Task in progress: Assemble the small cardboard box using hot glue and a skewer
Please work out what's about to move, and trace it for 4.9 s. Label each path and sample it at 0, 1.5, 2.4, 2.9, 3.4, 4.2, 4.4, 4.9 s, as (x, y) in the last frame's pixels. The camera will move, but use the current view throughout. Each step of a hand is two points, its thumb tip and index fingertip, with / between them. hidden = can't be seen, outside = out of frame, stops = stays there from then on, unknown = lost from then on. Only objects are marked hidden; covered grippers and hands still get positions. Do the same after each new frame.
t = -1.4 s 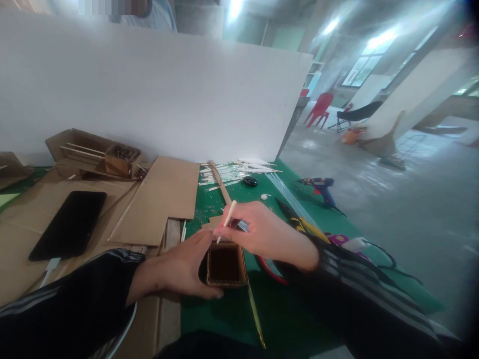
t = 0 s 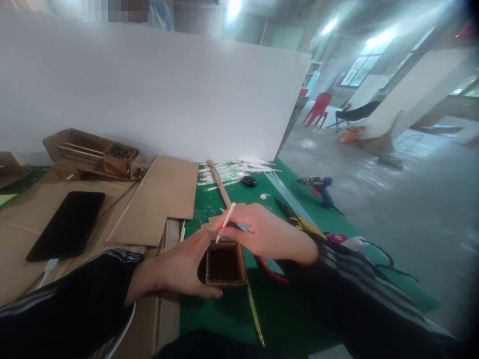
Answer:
small open cardboard box: (225, 264) (225, 266) (226, 265) (225, 264) (224, 260) (227, 246) (228, 248) (229, 254)
wooden skewer: (225, 222) (226, 224) (237, 204) (243, 222) (302, 188) (278, 194) (273, 198) (276, 202)
left hand: (217, 295)/(226, 242) (218, 294)/(231, 243) (218, 296)/(228, 247) (219, 296)/(228, 254) (217, 280)/(222, 237) (219, 273)/(219, 223) (220, 256)/(221, 225) (218, 236)/(217, 239)
right hand: (219, 231)/(213, 233) (218, 228)/(222, 236) (227, 204)/(231, 208) (232, 228)/(224, 235) (305, 180)/(292, 182) (268, 190)/(266, 195) (266, 192)/(264, 197) (271, 199)/(267, 208)

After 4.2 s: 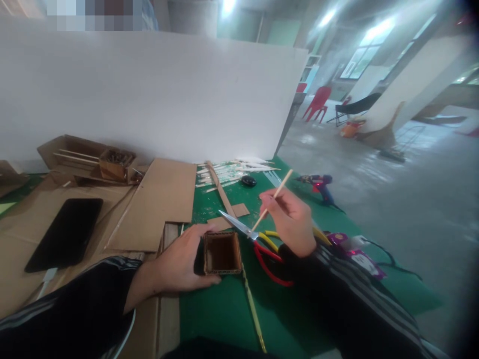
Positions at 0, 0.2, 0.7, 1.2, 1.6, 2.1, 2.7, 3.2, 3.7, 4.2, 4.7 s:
small open cardboard box: (222, 253) (222, 257) (224, 263) (205, 265) (204, 263) (203, 262) (208, 267) (208, 267) (208, 267) (208, 267) (209, 252)
wooden skewer: (272, 199) (268, 203) (270, 208) (287, 195) (294, 189) (295, 192) (259, 234) (256, 237) (263, 232) (268, 216) (249, 242)
left hand: (215, 281)/(215, 229) (216, 264)/(217, 231) (213, 243)/(213, 246) (194, 247)/(202, 247) (193, 247)/(200, 245) (193, 249)/(215, 242) (232, 236)/(239, 222) (187, 199)/(186, 201) (120, 153)/(113, 158) (190, 258)/(194, 204) (202, 277)/(201, 222)
right hand: (262, 196)/(261, 200) (261, 198)/(259, 202) (265, 205)/(262, 213) unknown

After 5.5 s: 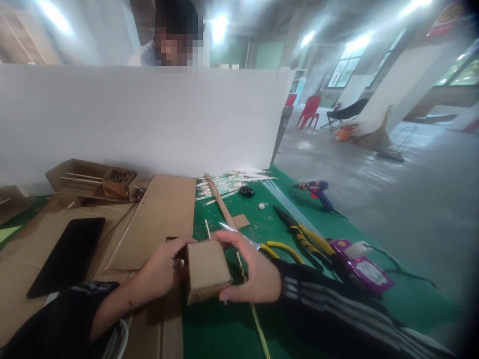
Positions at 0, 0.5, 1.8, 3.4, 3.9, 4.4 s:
small open cardboard box: (207, 270) (203, 274) (211, 258) (210, 269) (209, 281) (206, 282)
left hand: (198, 267)/(204, 251) (195, 271)/(203, 254) (198, 256)/(203, 240) (196, 258)/(199, 252) (164, 254)/(171, 246) (42, 283)/(41, 261)
right hand: (221, 303)/(217, 235) (218, 307)/(209, 242) (230, 250)/(231, 243) (323, 197)/(320, 191) (312, 222)/(308, 204) (217, 320)/(209, 248)

